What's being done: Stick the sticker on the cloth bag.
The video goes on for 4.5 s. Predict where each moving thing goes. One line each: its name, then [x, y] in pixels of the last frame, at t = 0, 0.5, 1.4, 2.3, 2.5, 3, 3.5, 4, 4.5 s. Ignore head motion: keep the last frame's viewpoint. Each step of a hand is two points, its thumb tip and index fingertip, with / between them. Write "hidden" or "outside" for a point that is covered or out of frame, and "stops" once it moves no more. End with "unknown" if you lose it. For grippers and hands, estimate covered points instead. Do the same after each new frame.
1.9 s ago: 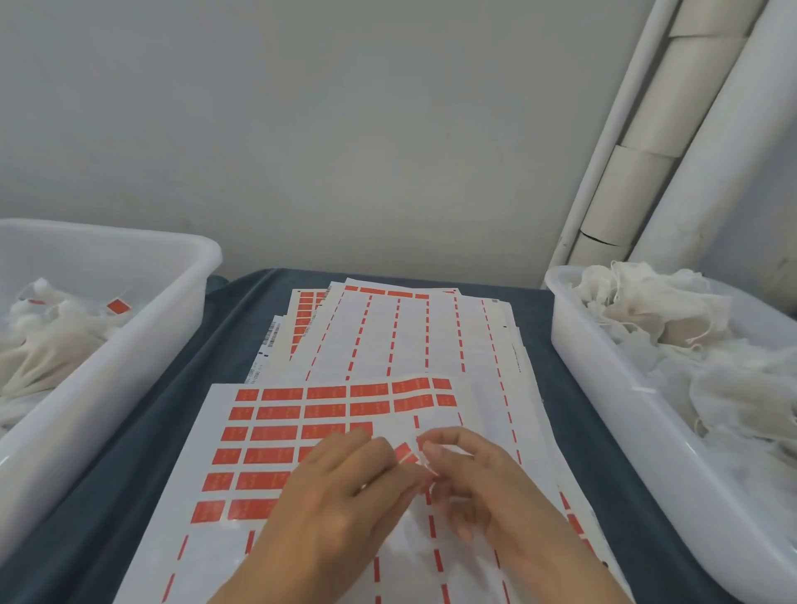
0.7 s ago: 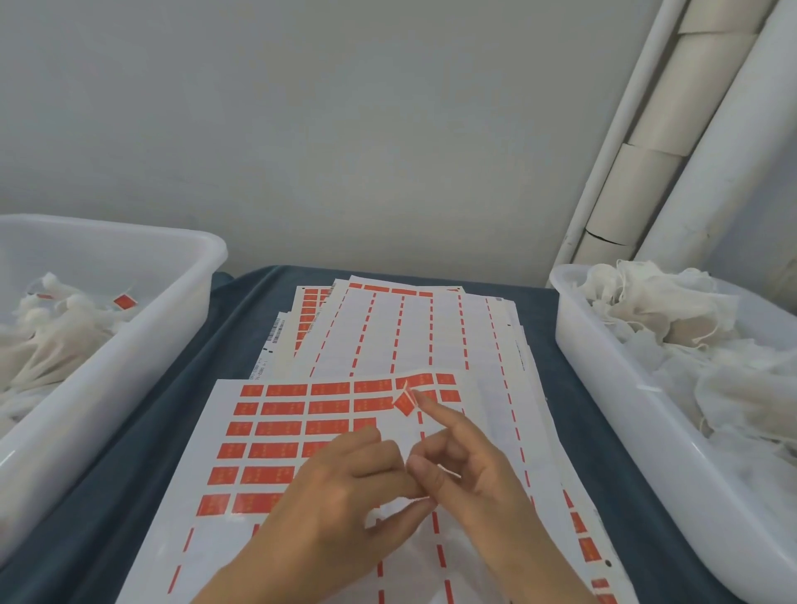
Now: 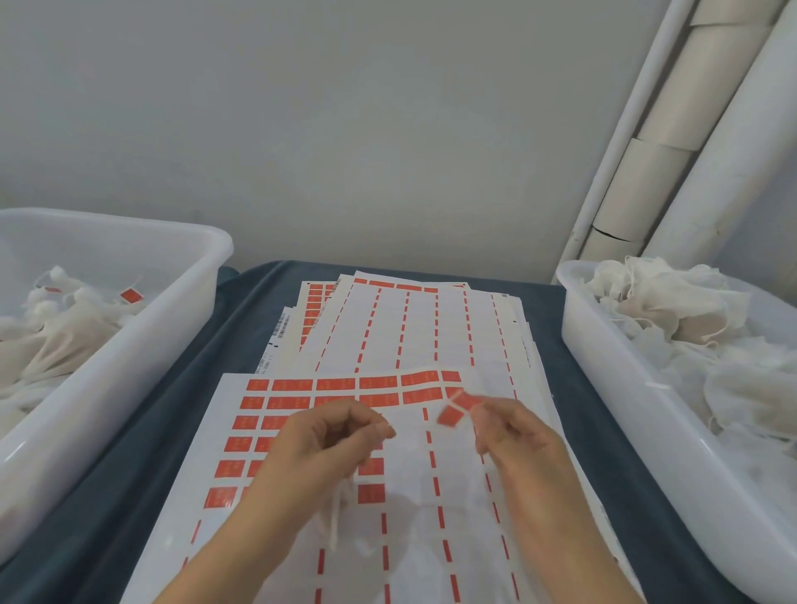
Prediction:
red folding sticker: [457, 408] [574, 400] [430, 443] [405, 430] [412, 439] [434, 433] [427, 445] [422, 433] [427, 438]
white cloth drawstring bag: [334, 501] [334, 493] [354, 461] [337, 502] [338, 512] [345, 522] [353, 530] [364, 540] [368, 542]
left hand: [391, 419]/[399, 430] [383, 416]/[385, 422] [410, 439]/[413, 449] [401, 422]/[402, 419] [407, 424]/[409, 425] [409, 426]/[415, 413] [431, 449]/[436, 419] [407, 439]/[425, 422] [412, 445]/[430, 425]
right hand: [472, 417]/[452, 396] [494, 391]/[471, 372] [438, 432]/[423, 422] [448, 417]/[451, 376] [418, 456]/[410, 425] [450, 428]/[439, 426] [431, 435]/[436, 445] [438, 445]/[439, 427] [424, 434]/[431, 429]

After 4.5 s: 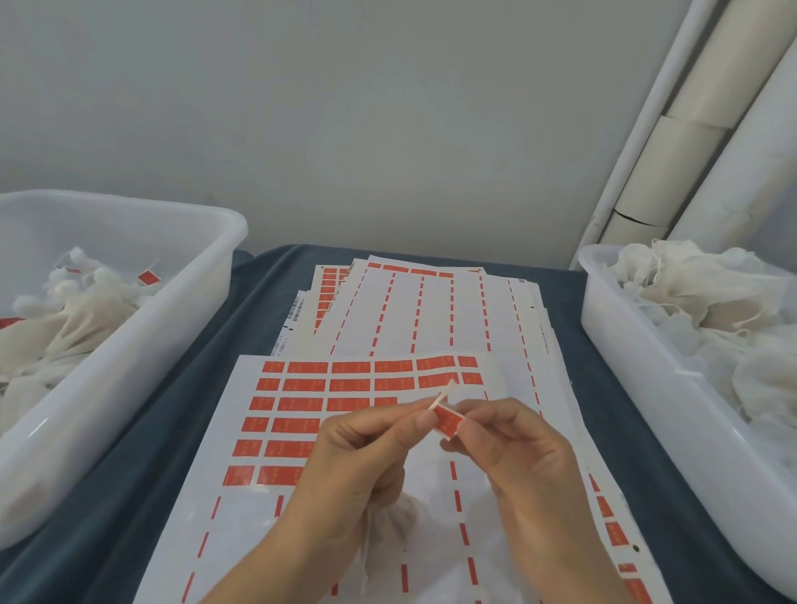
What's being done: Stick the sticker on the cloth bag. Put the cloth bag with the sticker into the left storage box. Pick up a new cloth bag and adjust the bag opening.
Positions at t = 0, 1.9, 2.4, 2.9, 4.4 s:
white cloth drawstring bag: [387, 523] hidden [20, 300] stops

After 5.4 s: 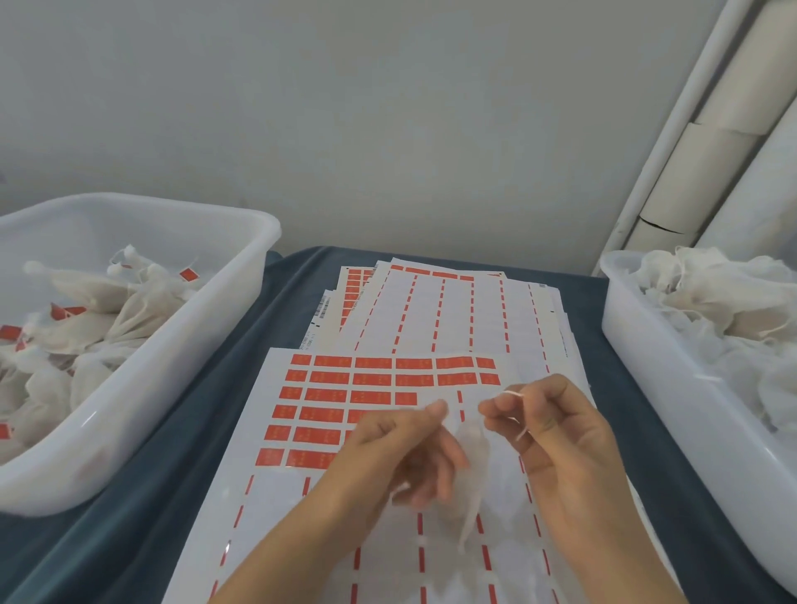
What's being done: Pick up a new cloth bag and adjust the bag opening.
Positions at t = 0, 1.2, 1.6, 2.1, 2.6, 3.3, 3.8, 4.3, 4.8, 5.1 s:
white cloth drawstring bag: [467, 473] [452, 466] [452, 487] [460, 494] [462, 490] [462, 473] [472, 479] [472, 469] [461, 474] [446, 484]
left hand: [449, 402]/[474, 460] [475, 449]/[466, 484] [464, 452]/[463, 486] [469, 456]/[470, 493] [464, 474]/[476, 473] [440, 416]/[451, 432] [457, 419]/[463, 450] [471, 437]/[469, 424] [435, 416]/[425, 420] [378, 376]/[383, 378]
right hand: [536, 400]/[510, 399] [464, 423]/[445, 418] [459, 429]/[448, 423] [454, 441]/[451, 417] [449, 452]/[428, 427] [461, 427]/[432, 415] [469, 416]/[430, 400] [472, 411]/[443, 390] [463, 423]/[429, 421] [440, 443]/[417, 417]

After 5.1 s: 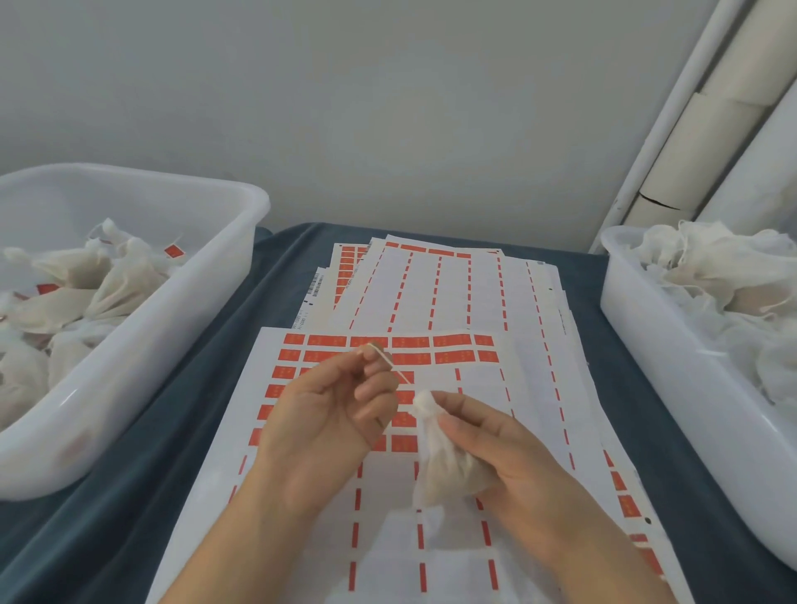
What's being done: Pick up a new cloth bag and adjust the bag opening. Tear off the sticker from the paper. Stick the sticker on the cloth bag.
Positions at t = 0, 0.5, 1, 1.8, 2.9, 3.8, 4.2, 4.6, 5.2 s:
white cloth drawstring bag: [446, 461] [362, 427] [394, 416] hidden hidden hidden hidden hidden [381, 461]
red folding sticker: [477, 356] [477, 356] [481, 329] [493, 341] [487, 335] [474, 406] [478, 324] [487, 322] [508, 347]
left hand: [376, 352]/[381, 354] [365, 325]/[362, 316] [444, 393]/[453, 362] [493, 353]/[503, 330] [496, 346]/[498, 345] [480, 435]/[472, 426] [481, 425]/[479, 365] [474, 435]/[484, 379] [443, 384]/[445, 395]
right hand: [439, 420]/[416, 394] [501, 379]/[521, 348] [503, 370]/[507, 355] [494, 386]/[497, 344] [495, 380]/[499, 333] [475, 399]/[458, 405] [455, 414]/[468, 333] [454, 409]/[479, 331] [522, 371]/[507, 351]

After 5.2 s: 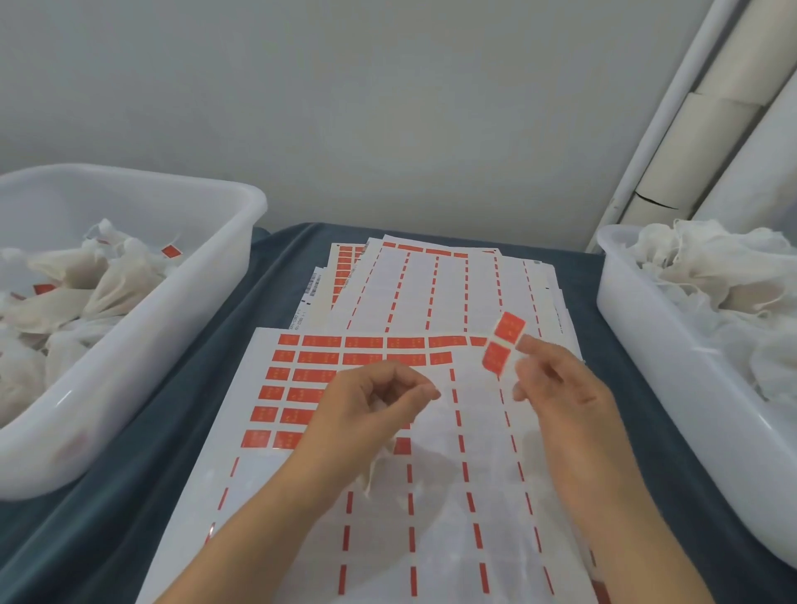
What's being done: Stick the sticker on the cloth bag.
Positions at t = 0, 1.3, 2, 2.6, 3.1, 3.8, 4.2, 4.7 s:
red folding sticker: [503, 344] [498, 367] [449, 397] [454, 396] [448, 397] [444, 392] [448, 400] [455, 390]
left hand: [439, 382]/[441, 392] [441, 378]/[448, 385] [443, 384]/[448, 399] [442, 383]/[450, 403] [449, 395]/[448, 407] [444, 392]/[444, 401] [448, 397]/[446, 407] [459, 398]/[454, 391]
right hand: [518, 368]/[503, 349] [509, 367]/[485, 350] [460, 396]/[444, 369] [464, 394]/[455, 382] [460, 397]/[453, 382] [464, 397]/[438, 394] [467, 391]/[452, 403] [469, 387]/[455, 394]

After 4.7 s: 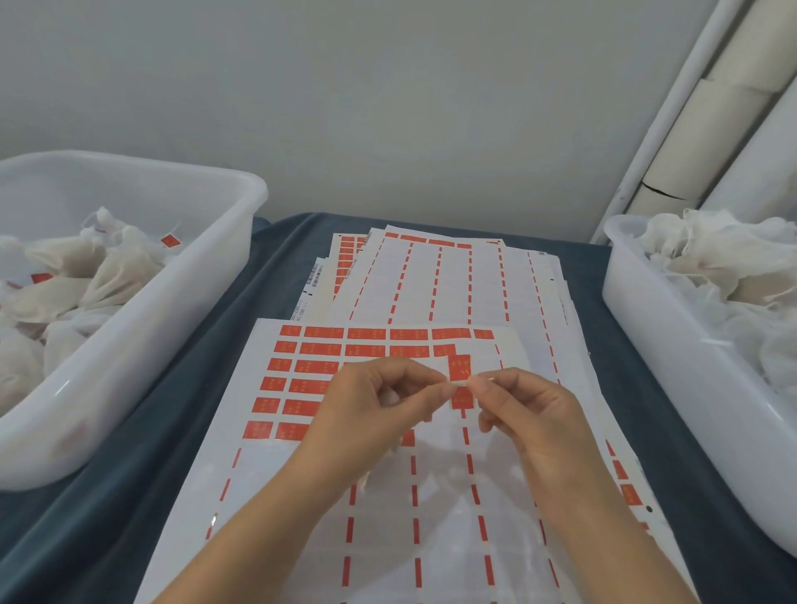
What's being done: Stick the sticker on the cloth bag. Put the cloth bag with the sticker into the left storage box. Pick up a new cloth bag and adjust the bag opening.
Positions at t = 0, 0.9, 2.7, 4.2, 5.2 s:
white cloth drawstring bag: [376, 461] hidden hidden outside outside
left hand: [465, 389]/[460, 382] [454, 373]/[465, 369] unknown
right hand: [475, 378]/[460, 385] [508, 357]/[505, 349] unknown

